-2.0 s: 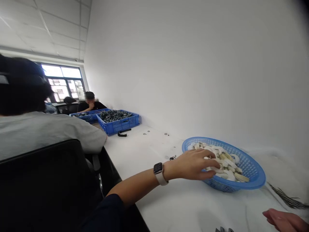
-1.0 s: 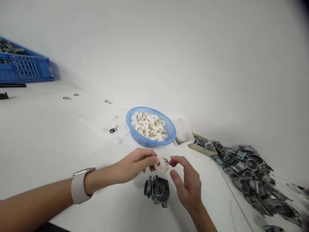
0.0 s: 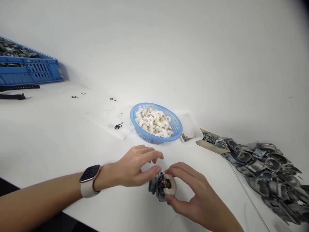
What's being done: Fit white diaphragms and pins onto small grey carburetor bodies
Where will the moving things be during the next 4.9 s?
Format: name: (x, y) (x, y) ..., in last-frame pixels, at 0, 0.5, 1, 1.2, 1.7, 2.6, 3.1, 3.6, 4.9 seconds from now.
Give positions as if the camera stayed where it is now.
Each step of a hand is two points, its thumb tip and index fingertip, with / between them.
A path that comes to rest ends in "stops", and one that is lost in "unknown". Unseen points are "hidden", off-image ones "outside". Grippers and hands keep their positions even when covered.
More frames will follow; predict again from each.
white horseshoe-shaped diaphragm: (170, 185) (166, 187) (166, 187) (166, 187) (169, 189) (166, 187) (165, 186) (165, 187) (163, 188)
grey carburetor body: (160, 186) (162, 187) (164, 191) (164, 191) (164, 192) (165, 193) (165, 192) (166, 193) (168, 193)
left hand: (159, 168)/(163, 161) (149, 200)/(154, 173) (145, 166)/(150, 167) (157, 191)/(157, 178) (161, 211)/(173, 178) (164, 208)/(171, 177) (162, 201)/(169, 178) (160, 196)/(168, 183) (162, 197)/(166, 188)
right hand: (170, 192)/(166, 178) (163, 209)/(160, 175) (196, 156)/(185, 152) (200, 149)/(197, 149) (183, 136)/(185, 133) (186, 133)/(187, 131) (186, 130)/(187, 128) (178, 183)/(177, 181) (175, 180)/(173, 178)

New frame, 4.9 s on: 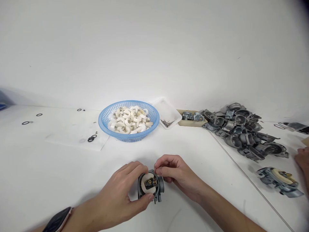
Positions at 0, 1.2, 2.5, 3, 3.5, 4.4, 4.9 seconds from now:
right hand: (155, 172)/(155, 169) (157, 168)/(153, 170) (160, 167)/(152, 166) (164, 199)/(147, 172) (161, 194)/(147, 173) (161, 191)/(147, 172) (162, 191)/(147, 173)

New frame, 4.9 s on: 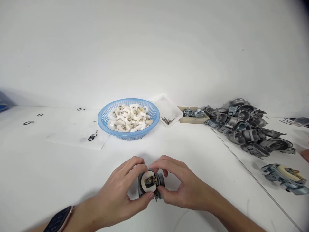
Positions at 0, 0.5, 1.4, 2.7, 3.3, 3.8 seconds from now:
grey carburetor body: (151, 184) (151, 184) (152, 186) outside outside outside
left hand: (147, 190)/(152, 176) (148, 189)/(152, 174) (145, 188)/(145, 169) (145, 182)/(145, 174) (145, 185)/(148, 178) (143, 176)/(146, 172)
right hand: (163, 189)/(147, 171) (162, 189)/(148, 171) (155, 211)/(141, 171) outside (300, 142)/(302, 141) (174, 185)/(157, 176)

